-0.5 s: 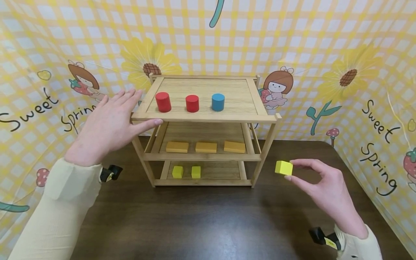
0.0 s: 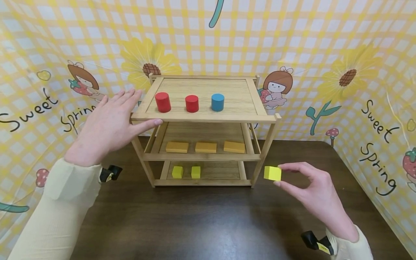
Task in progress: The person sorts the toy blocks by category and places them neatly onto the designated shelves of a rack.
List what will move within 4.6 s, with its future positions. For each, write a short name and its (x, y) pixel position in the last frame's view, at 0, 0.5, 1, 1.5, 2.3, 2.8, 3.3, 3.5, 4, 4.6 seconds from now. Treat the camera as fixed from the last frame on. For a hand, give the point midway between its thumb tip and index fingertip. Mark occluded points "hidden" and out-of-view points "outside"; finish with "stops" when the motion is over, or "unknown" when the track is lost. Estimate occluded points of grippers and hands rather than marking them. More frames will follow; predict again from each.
yellow cube block: (272, 173) (258, 182) (247, 189) (239, 194) (229, 191) (222, 183) (217, 175) stops
right hand: (271, 176) (255, 183) (243, 189) (235, 194) (225, 191) (217, 183) (213, 173) (212, 172) (212, 171) (221, 188)

